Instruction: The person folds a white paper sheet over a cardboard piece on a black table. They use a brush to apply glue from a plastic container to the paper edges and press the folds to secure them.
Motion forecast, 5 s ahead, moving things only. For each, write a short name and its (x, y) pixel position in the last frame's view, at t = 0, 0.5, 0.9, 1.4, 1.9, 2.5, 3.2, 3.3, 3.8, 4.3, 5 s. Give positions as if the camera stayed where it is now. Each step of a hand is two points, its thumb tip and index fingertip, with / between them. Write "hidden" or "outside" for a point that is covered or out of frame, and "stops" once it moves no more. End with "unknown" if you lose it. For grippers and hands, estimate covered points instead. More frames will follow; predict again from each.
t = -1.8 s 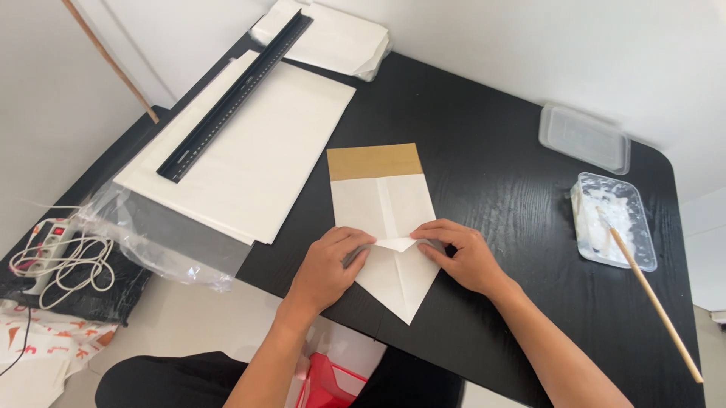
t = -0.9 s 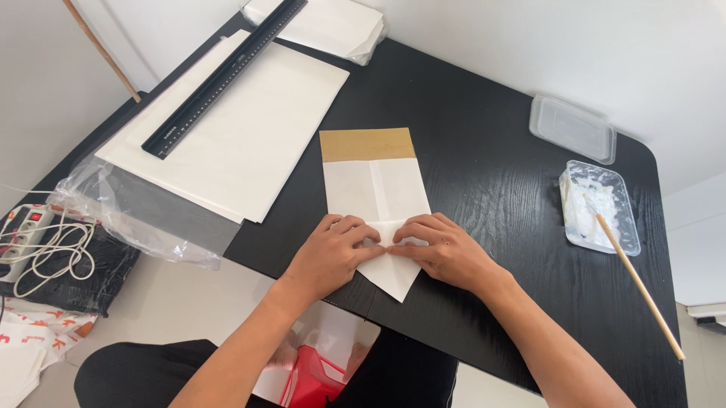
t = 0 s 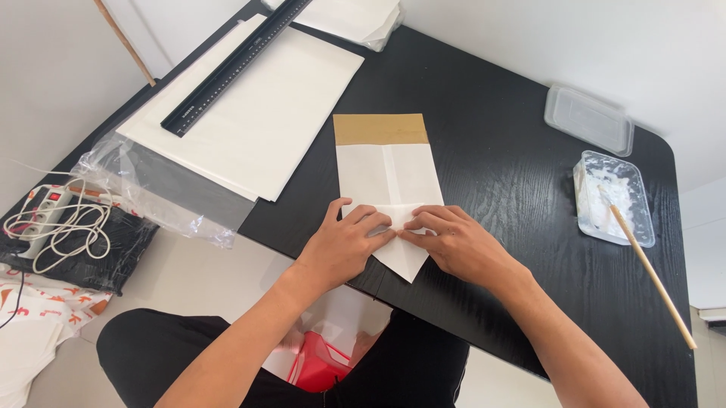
folded white paper over brown cardboard: (390, 188) (391, 190) (391, 189) (391, 189) (392, 190) (394, 180) (405, 179) (404, 181) stops
left hand: (370, 234)/(392, 236) (379, 270)/(374, 240) (399, 313)/(395, 261) (399, 312)/(402, 275) (381, 224)/(392, 213) (379, 214)/(385, 194) (383, 207)/(390, 191) (382, 209)/(388, 193) (374, 213)/(380, 197) stops
right hand: (425, 236)/(407, 241) (427, 238)/(404, 240) (428, 237)/(404, 241) (427, 236)/(403, 241) (431, 239)/(408, 239) (446, 209)/(422, 210) (715, 10)/outside (720, 0)/outside outside outside outside

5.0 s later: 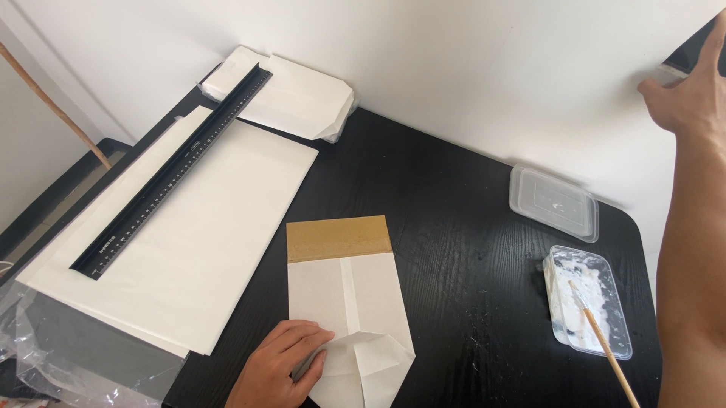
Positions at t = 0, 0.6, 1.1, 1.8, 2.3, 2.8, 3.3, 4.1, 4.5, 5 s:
long wooden glue brush: (621, 377) (621, 377) (621, 377) (669, 295) (705, 296) (566, 377) outside outside stops
right hand: (652, 88)/outside (639, 257)/(672, 221) (608, 382)/(644, 322) (668, 290)/(660, 284) (711, 297)/(685, 297) (584, 374)/(574, 376) outside outside outside outside

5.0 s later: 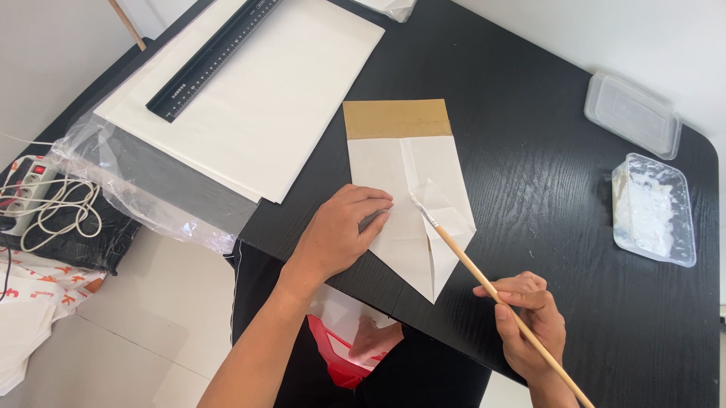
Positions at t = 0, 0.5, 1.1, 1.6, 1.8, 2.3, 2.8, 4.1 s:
long wooden glue brush: (505, 306) (498, 302) (498, 304) (505, 300) (497, 303) (531, 304) (524, 302) (530, 294)
right hand: (499, 304)/(502, 304) (497, 304)/(498, 303) (496, 304)/(497, 303) (501, 303)/(502, 301) (496, 304)/(498, 303) (532, 308)/(527, 298) (520, 300)/(521, 295) (520, 288)/(530, 290)

